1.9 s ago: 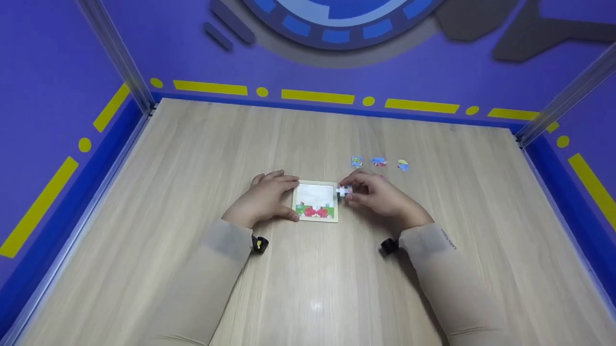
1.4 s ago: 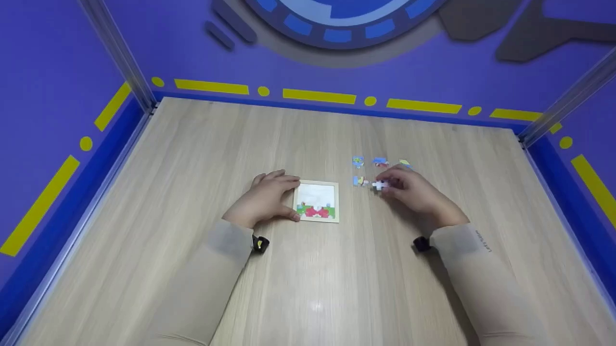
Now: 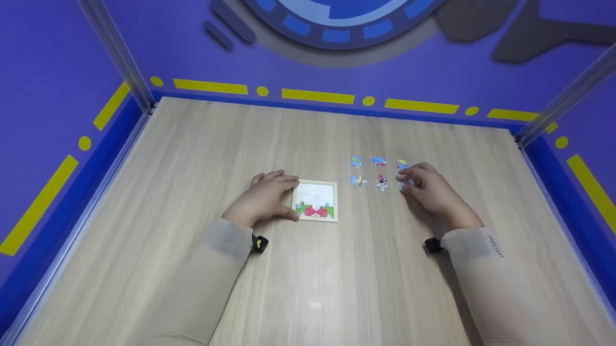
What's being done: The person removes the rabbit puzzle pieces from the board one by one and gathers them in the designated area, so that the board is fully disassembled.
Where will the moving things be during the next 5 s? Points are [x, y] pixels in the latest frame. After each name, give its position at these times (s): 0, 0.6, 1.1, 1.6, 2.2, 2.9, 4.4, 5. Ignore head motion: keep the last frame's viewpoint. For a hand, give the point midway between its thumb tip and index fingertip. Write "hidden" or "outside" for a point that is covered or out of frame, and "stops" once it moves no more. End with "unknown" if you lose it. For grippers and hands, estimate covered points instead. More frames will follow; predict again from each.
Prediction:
green corner puzzle piece: [300, 210] [300, 210] [300, 210] [300, 210] [301, 209] [302, 208] [305, 206] [344, 202]
right hand: [403, 184] [351, 187] [318, 192] [306, 204] [306, 211] [307, 210] [310, 208] [347, 204]

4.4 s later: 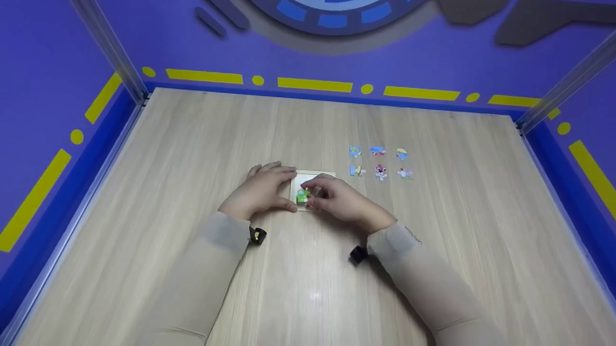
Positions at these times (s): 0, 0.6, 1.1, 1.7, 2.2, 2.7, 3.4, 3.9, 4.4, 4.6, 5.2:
green corner puzzle piece: [303, 197] [343, 192] [359, 194] [357, 194] hidden hidden [359, 193] stops
right hand: [308, 198] [345, 194] [363, 196] [361, 194] [340, 194] [317, 192] [315, 206] [316, 206] [315, 206] [316, 206] [325, 204]

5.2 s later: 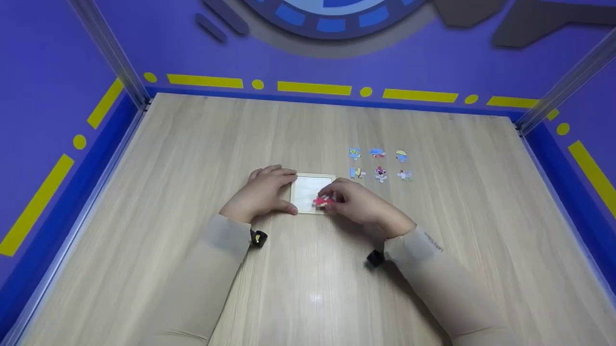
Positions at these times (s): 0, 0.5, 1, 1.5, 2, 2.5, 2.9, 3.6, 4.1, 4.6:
red puzzle piece: [322, 202] [358, 199] [383, 197] stops
right hand: [326, 206] [361, 203] [384, 200] [385, 201] [369, 198] [345, 194] [333, 199] [331, 209] stops

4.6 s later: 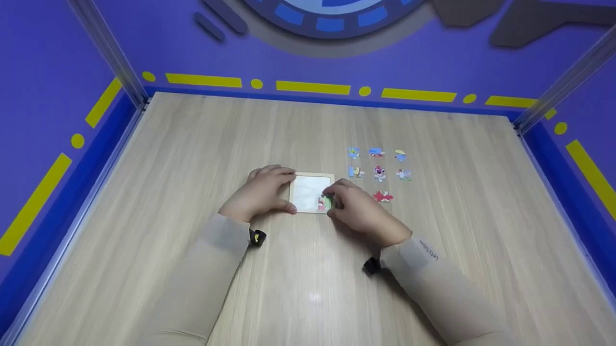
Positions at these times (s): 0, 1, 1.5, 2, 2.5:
green and red corner puzzle piece: [325, 203] [327, 204] [340, 199] [385, 195] [401, 196]
right hand: [329, 206] [327, 209] [341, 204] [382, 198] [402, 200]

